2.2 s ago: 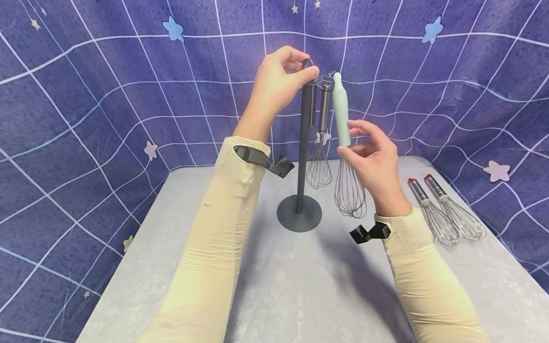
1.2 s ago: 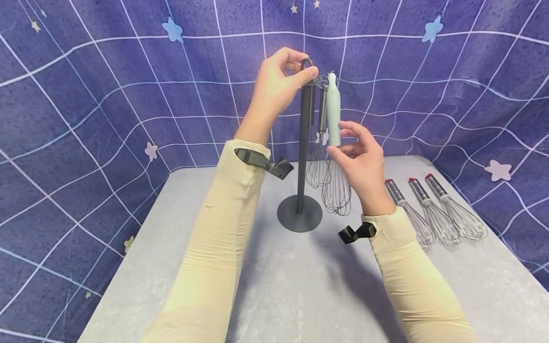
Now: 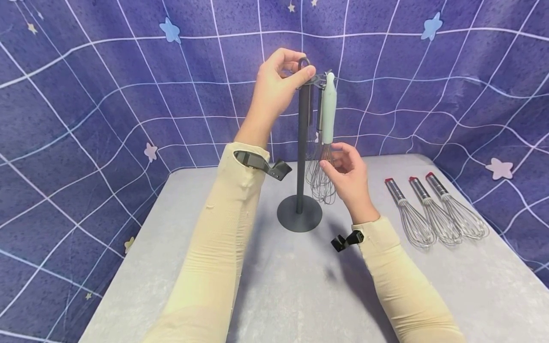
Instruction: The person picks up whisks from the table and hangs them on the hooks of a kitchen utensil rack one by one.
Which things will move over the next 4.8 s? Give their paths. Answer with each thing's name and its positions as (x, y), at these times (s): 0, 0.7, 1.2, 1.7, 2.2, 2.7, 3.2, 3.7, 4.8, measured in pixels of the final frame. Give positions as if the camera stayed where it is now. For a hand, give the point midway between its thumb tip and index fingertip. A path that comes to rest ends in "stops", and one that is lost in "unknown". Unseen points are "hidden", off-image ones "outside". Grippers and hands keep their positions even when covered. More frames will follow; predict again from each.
right hand: (321, 154) (320, 163) (318, 169) (322, 168) (329, 165) (333, 164) (339, 161) stops

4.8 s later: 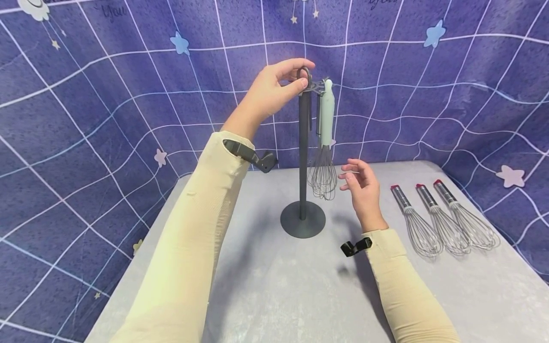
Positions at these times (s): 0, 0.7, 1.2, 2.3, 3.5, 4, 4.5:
right hand: (342, 167) (342, 167) (346, 166) (379, 160) (396, 181) (396, 193) (402, 204)

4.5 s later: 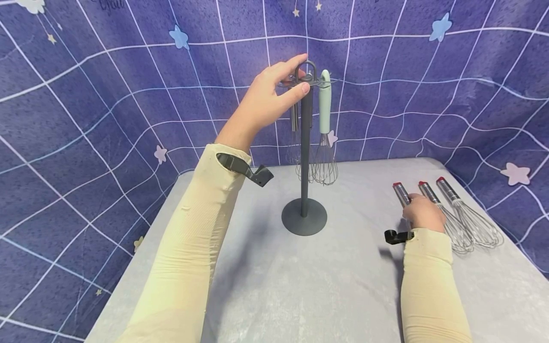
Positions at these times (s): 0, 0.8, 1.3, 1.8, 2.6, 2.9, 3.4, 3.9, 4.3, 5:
steel whisk with red cap: (464, 212) (464, 212) (464, 212) (464, 212) (464, 212) (464, 212) (464, 212) (462, 208) (462, 208) (468, 197)

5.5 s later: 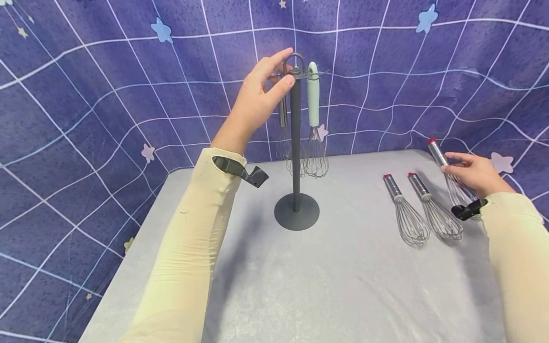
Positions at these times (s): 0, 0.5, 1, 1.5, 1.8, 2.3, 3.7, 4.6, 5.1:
steel whisk with red cap: (451, 177) (448, 172) (441, 167) (438, 162) (432, 163) (422, 160) (392, 151) (380, 147) (373, 142)
right hand: (433, 162) (431, 154) (428, 149) (425, 142) (423, 140) (417, 139) (395, 131) (382, 128) (376, 125)

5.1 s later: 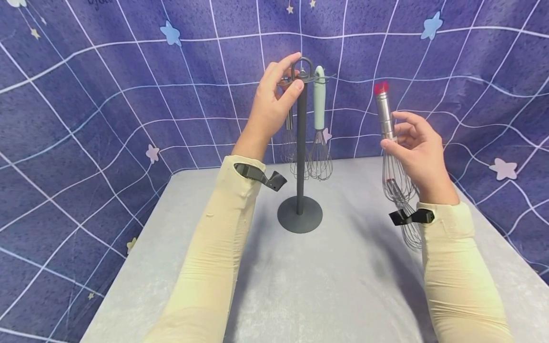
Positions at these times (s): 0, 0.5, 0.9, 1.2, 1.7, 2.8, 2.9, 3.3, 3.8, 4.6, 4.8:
steel whisk with red cap: (390, 144) (384, 139) (378, 138) (374, 138) (364, 137) (352, 139) (351, 139) (348, 140) (343, 141) (331, 141) (326, 141)
right hand: (382, 129) (375, 126) (369, 125) (364, 124) (353, 124) (339, 126) (338, 126) (335, 127) (330, 127) (320, 128) (318, 127)

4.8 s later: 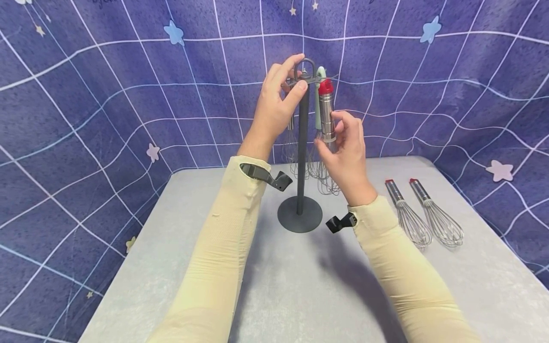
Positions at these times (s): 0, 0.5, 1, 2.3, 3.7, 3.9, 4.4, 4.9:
right hand: (319, 127) (317, 126) (317, 133) (316, 152) (320, 159) (322, 158) (339, 152) (360, 146)

